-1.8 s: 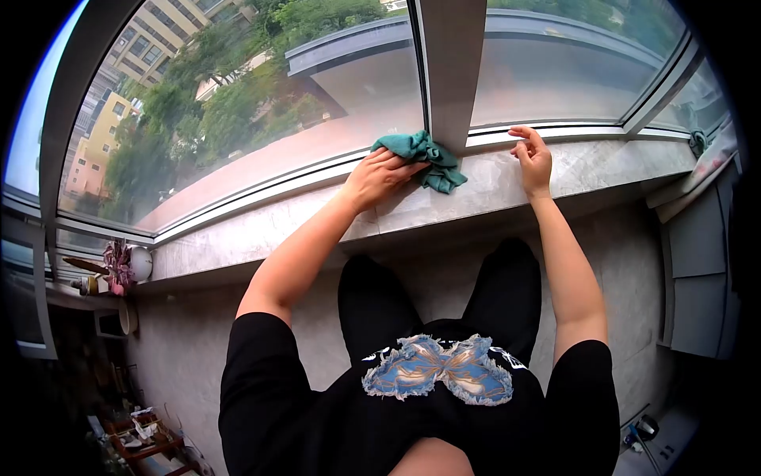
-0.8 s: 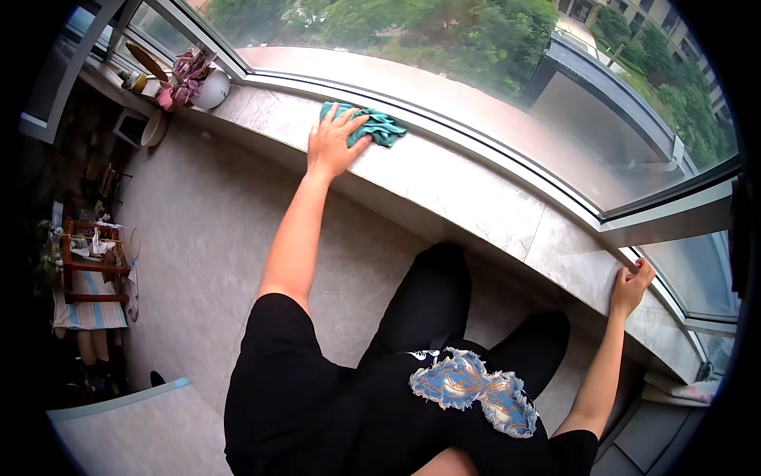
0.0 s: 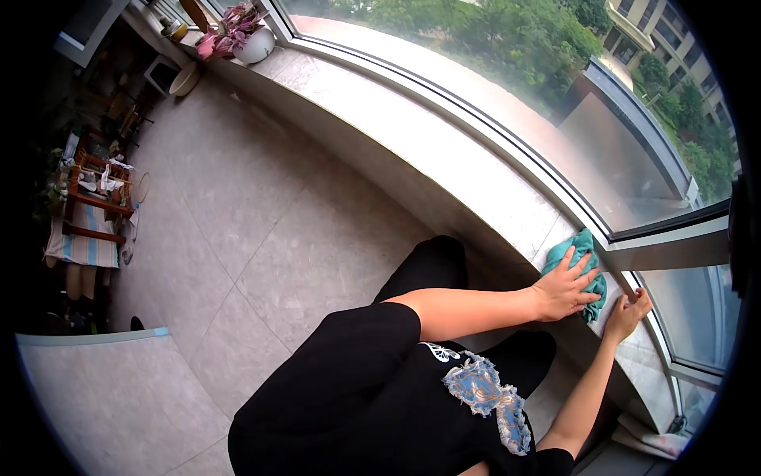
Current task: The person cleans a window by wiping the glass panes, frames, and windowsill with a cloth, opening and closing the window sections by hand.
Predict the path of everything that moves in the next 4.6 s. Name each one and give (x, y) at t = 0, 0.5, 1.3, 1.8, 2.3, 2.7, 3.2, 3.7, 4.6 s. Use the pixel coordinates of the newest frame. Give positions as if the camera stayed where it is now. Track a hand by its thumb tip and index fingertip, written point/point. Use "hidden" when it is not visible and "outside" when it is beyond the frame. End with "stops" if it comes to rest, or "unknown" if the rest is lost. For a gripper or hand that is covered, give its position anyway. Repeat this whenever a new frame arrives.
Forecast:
teal cleaning cloth: (577, 274) (330, 74) (574, 270) (337, 72) (527, 208) (601, 303) (440, 171) (493, 205) (391, 106)
left hand: (577, 305)/(592, 290) (335, 81)/(327, 68) (572, 286)/(582, 272) (335, 78)/(326, 66) (547, 245)/(558, 220) (597, 338)/(608, 327) (422, 183)/(419, 189) (540, 277)/(558, 256) (374, 95)/(366, 76)
right hand: (629, 297)/(640, 289) (631, 298)/(641, 289) (630, 299)/(641, 288) (631, 297)/(642, 290) (629, 300)/(640, 292) (632, 304)/(634, 300) stops

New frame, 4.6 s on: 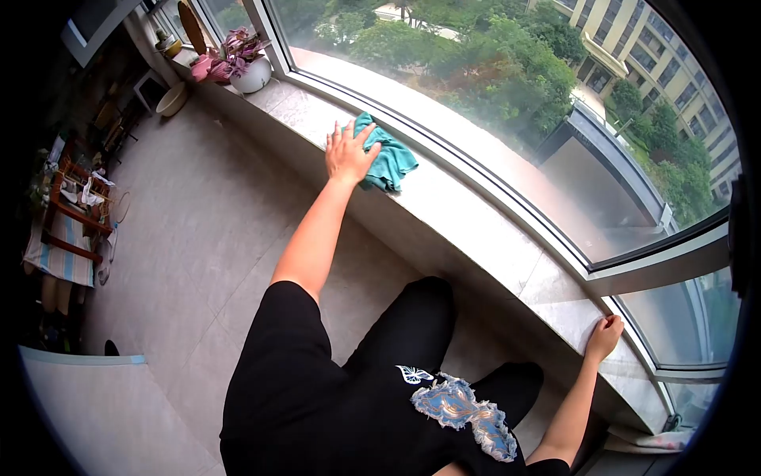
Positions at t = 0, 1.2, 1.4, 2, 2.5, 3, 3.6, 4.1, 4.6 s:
teal cleaning cloth: (380, 155) (446, 215) (387, 166) (423, 204) (501, 314) hidden hidden hidden outside
left hand: (365, 143)/(359, 124) (457, 213)/(457, 187) (391, 160)/(383, 138) (428, 198)/(422, 177) (463, 269)/(492, 272) unknown
right hand: (605, 319)/(607, 321) (602, 321)/(603, 319) (597, 319)/(599, 316) (595, 319)/(598, 315) (563, 379)/(549, 365) unknown

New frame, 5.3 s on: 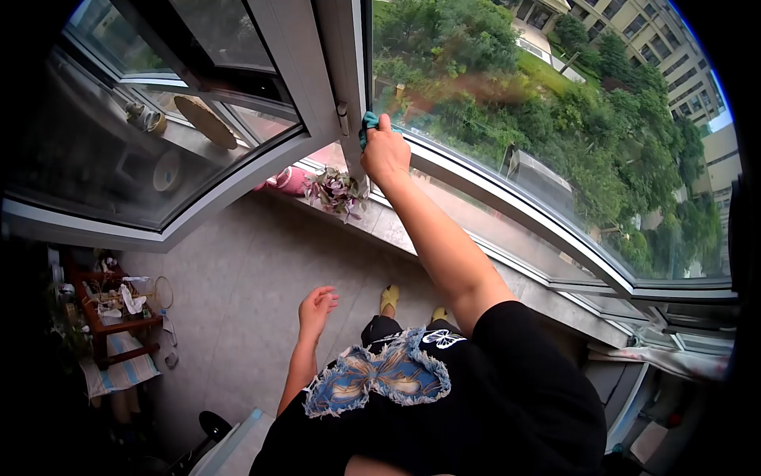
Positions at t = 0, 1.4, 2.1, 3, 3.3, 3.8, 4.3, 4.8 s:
teal cleaning cloth: (370, 127) (515, 208) (618, 286) hidden (688, 289) (623, 295) (564, 273) (562, 305)
left hand: (330, 296)/(333, 289) (435, 182)/(447, 166) (431, 187)/(447, 166) (555, 236)/(570, 230) (543, 240)/(557, 237) (528, 255)/(539, 254) (546, 274)/(545, 263) (571, 294)/(572, 287)
right hand: (372, 150)/(373, 139) (523, 226)/(519, 207) (618, 300)/(626, 284) unknown

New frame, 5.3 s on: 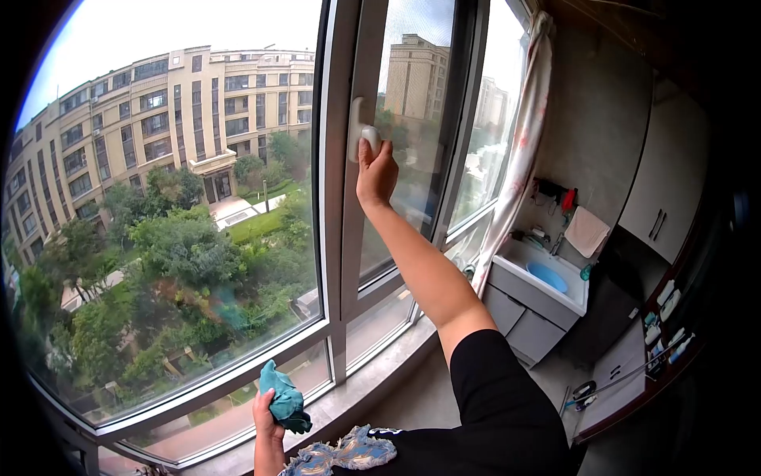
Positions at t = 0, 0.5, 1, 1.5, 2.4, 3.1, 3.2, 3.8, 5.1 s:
teal cleaning cloth: (284, 397) (282, 390) (269, 392) (275, 375) (283, 377) (286, 333) (293, 328) (319, 296) (308, 316)
window sash with white handle: (410, 125) (408, 120) (401, 124) (396, 134) (400, 132) (400, 128) (402, 130) (396, 134) (380, 219)
left hand: (270, 391)/(271, 381) (273, 385)/(270, 373) (263, 389)/(259, 376) (270, 374)/(265, 363) (281, 377)/(276, 364) (288, 334)/(281, 318) (294, 327)/(287, 312) (320, 296)/(316, 281) (305, 308)/(300, 291)
right hand: (363, 139)/(374, 150) (363, 141)/(377, 146) (363, 143)/(378, 144) (366, 145)/(383, 139) (370, 146)/(383, 140) (367, 147)/(373, 139) (367, 147)/(372, 138) (358, 137)/(362, 152) (374, 218)/(385, 197)

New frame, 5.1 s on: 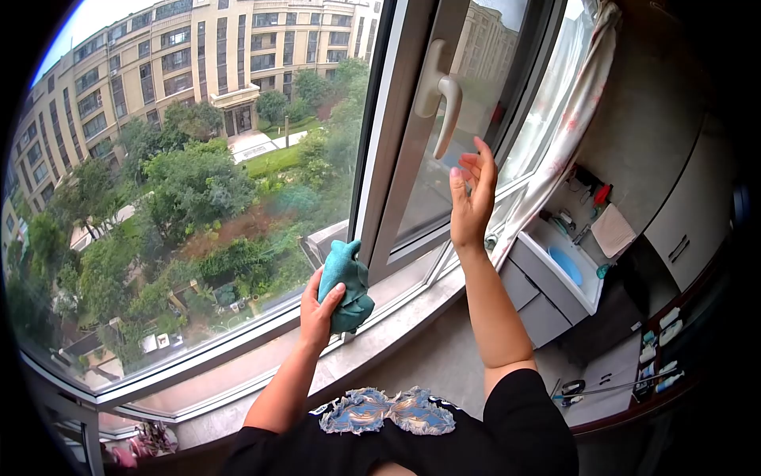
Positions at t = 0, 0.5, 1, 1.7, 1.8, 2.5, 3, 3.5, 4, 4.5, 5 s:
teal cleaning cloth: (345, 287) (341, 308) (351, 356) (312, 371) (305, 382) (274, 392) (273, 384) (295, 391) (292, 393) (291, 380) (299, 343)
left hand: (343, 279)/(337, 254) (336, 307)/(328, 284) (353, 352)/(345, 339) (266, 369)/(280, 365) (265, 368)/(269, 366) (234, 361)/(238, 361) (280, 383)/(277, 376) (263, 401)/(265, 398) (272, 386)/(274, 387) (276, 385)/(272, 376) (295, 405)/(288, 384)
right hand: (448, 185)/(464, 162) (355, 301)/(357, 300) (363, 337)/(357, 328) (329, 335)/(289, 350) (318, 344)/(278, 360) (286, 381)/(271, 383) (285, 400)/(277, 404) (301, 376)/(278, 378) (328, 363)/(318, 363) (313, 352)/(305, 349) (325, 328)/(296, 317)

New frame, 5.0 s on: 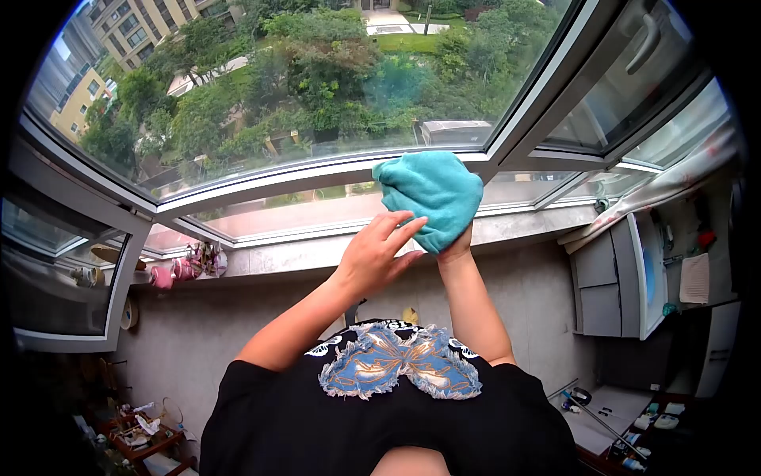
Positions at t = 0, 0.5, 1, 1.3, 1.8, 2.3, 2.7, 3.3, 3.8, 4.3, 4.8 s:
teal cleaning cloth: (430, 196) outside outside outside hidden hidden hidden hidden (94, 151) (79, 118) hidden
left hand: (395, 263)/(402, 234) (221, 272)/(219, 257) (205, 189)/(204, 172) (206, 183)/(206, 168) (214, 161)/(216, 147) (190, 144)/(192, 134) (143, 182)/(143, 174) (85, 203)/(80, 192) (77, 210)/(73, 202) (74, 192)/(64, 183) (63, 154)/(47, 152)
right hand: (464, 190)/(437, 169) outside (194, 36)/(167, 13) outside unknown

